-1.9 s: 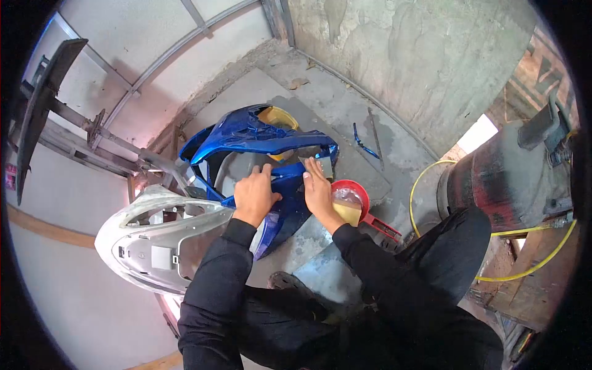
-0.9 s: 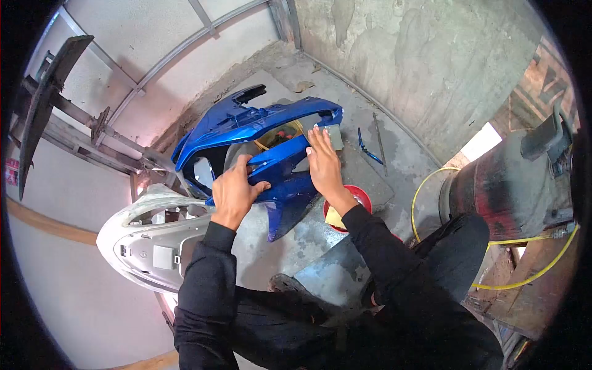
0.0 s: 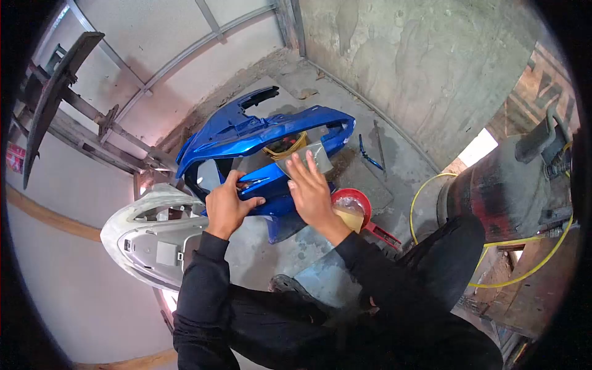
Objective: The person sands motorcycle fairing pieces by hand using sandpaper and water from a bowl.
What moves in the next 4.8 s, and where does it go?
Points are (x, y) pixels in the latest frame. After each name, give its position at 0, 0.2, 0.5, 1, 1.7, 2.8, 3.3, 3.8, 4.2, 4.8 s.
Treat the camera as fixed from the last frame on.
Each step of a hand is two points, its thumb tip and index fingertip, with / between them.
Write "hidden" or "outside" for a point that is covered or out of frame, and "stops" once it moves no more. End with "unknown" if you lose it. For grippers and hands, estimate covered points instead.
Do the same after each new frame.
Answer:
blue motorcycle fairing: (259, 148) (257, 147) (256, 148) (253, 147) (250, 142) (254, 139) (256, 142) (251, 141) (248, 143) (251, 139)
grey sandpaper piece: (308, 160) (336, 151) (343, 150) (282, 169) (320, 152) (335, 141) (354, 135) (327, 147) (338, 142) (332, 146)
left hand: (262, 201)/(243, 177) (261, 205)/(241, 180) (257, 207)/(237, 181) (255, 204)/(235, 179) (246, 203)/(225, 179) (243, 201)/(221, 178) (243, 205)/(223, 182) (240, 202)/(219, 180) stops
right hand: (294, 181)/(292, 161) (314, 164)/(314, 145) (315, 170)/(316, 151) (268, 195)/(263, 174) (306, 175)/(302, 156) (316, 160)/(315, 141) (333, 148)/(333, 132) (313, 162)/(314, 144) (317, 159)/(317, 140) (309, 167)/(310, 147)

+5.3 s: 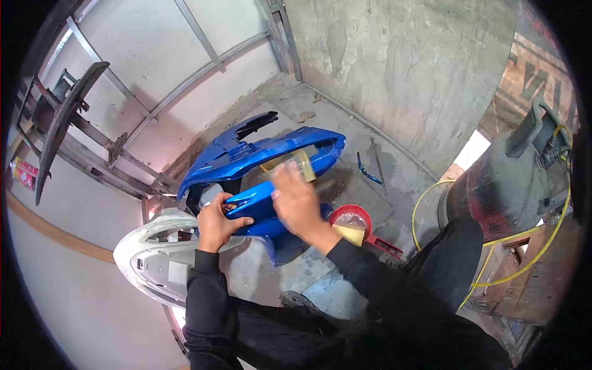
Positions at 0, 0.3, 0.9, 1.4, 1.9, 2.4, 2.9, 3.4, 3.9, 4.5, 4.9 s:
grey sandpaper piece: (296, 168) (310, 169) (328, 158) (336, 149) (334, 148) (335, 144) (342, 133) (343, 133) (346, 156) (338, 157) (346, 145)
left hand: (252, 222)/(231, 200) (252, 221)/(230, 199) (245, 221)/(224, 202) stops
right hand: (277, 192)/(276, 173) (290, 190)/(291, 171) (311, 178)/(309, 161) (330, 168)/(323, 153) (326, 171)/(320, 156) (328, 163)/(327, 144) (332, 154)/(329, 139) (332, 151)/(329, 136) (330, 168)/(328, 147) (327, 171)/(326, 152) (331, 158)/(335, 139)

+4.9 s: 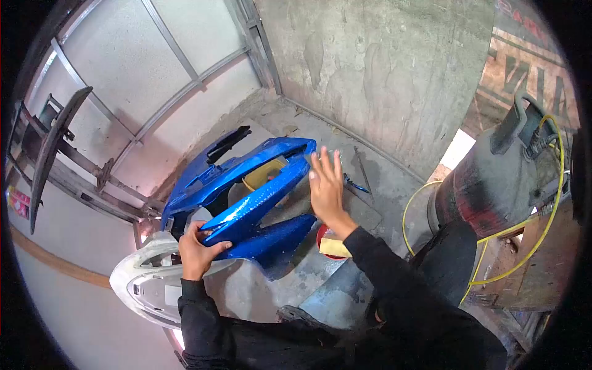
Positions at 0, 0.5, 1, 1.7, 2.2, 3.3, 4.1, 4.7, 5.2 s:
blue motorcycle fairing: (235, 179) (237, 181) (236, 183) (236, 184) (237, 185) (246, 203) stops
grey sandpaper piece: (326, 161) (324, 159) (327, 158) (335, 153) (324, 161) (286, 206) (330, 180) (287, 203) (273, 215)
left hand: (228, 243)/(208, 227) (231, 244)/(210, 227) (232, 245)/(211, 229) (233, 246)/(212, 228) (236, 245)/(214, 227) (264, 248)/(244, 229) (265, 248)/(241, 231) (265, 246)/(227, 211) (266, 245)/(218, 206)
right hand: (312, 174)/(315, 155) (311, 173)/(315, 155) (316, 166)/(317, 150) (323, 162)/(321, 148) (312, 178)/(311, 162) (281, 224)/(279, 205) (337, 189)/(329, 173) (291, 217)/(283, 202) (281, 221)/(269, 207)

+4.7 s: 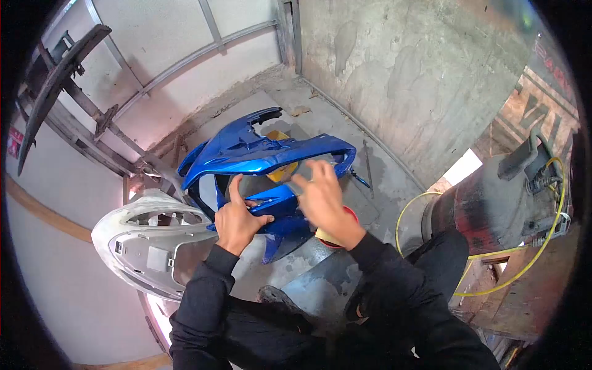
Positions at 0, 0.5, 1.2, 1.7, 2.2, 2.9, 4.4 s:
grey sandpaper piece: (301, 179) (285, 189) (350, 159) (353, 157) (345, 153) (361, 151) (345, 158)
left hand: (268, 219)/(236, 176) (270, 219)/(228, 169) (270, 220)/(251, 196) (268, 220)/(247, 196) (266, 222)/(244, 200) (267, 225)/(246, 204) (270, 226)/(251, 204)
right hand: (302, 195)/(297, 177) (292, 197)/(283, 180) (355, 167)/(349, 151) (357, 169)/(354, 150) (341, 164)/(350, 148) (351, 150)/(358, 141) (330, 162)/(334, 148)

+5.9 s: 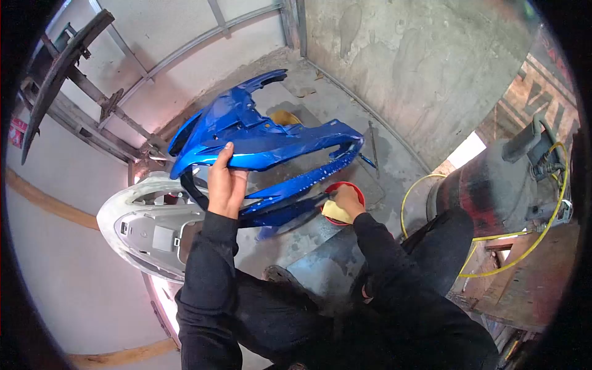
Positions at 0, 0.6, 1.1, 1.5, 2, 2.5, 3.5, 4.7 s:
blue motorcycle fairing: (257, 157) (263, 158) (266, 150) (267, 149) (270, 147) (270, 144) (269, 146) (262, 148)
grey sandpaper piece: (334, 194) (338, 191) (392, 111) (365, 111) (377, 103) (354, 108) (376, 104) (357, 102)
left hand: (228, 144)/(231, 140) (231, 144)/(233, 143) (223, 141)/(229, 139) (212, 153)/(220, 145) (217, 152)/(225, 145) stops
right hand: (337, 195)/(338, 193) (340, 189)/(339, 184) (370, 117)/(367, 113) (344, 120)/(350, 98) (354, 108)/(358, 88) (336, 127)/(337, 102) (351, 112)/(355, 92) (336, 113)/(339, 91)

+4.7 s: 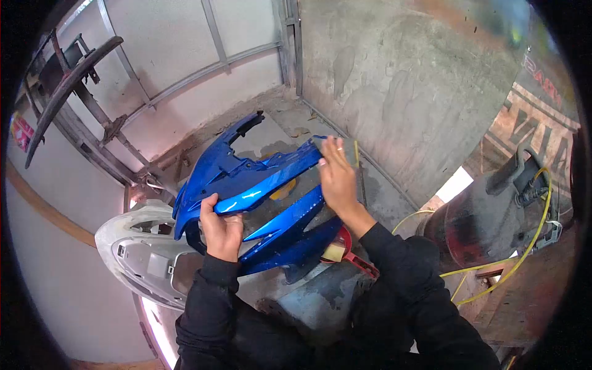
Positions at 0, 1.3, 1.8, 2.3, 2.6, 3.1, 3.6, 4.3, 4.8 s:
grey sandpaper piece: (342, 152) (322, 161) (334, 150) (375, 145) (355, 151) (346, 151) (353, 153) (362, 148) (360, 150)
left hand: (213, 194)/(218, 187) (201, 191)/(207, 185) (206, 193)/(209, 186) (199, 195)/(202, 184) (203, 196)/(208, 188) (203, 197)/(207, 189) (204, 197)/(207, 188) (201, 198)/(204, 188) (200, 199)/(202, 185)
right hand: (322, 162)/(326, 141) (313, 179)/(311, 154) (318, 166)/(318, 145) (354, 149)/(357, 134) (333, 162)/(335, 144) (326, 162)/(326, 146) (327, 161)/(327, 145) (337, 151)/(340, 137) (331, 157)/(333, 143)

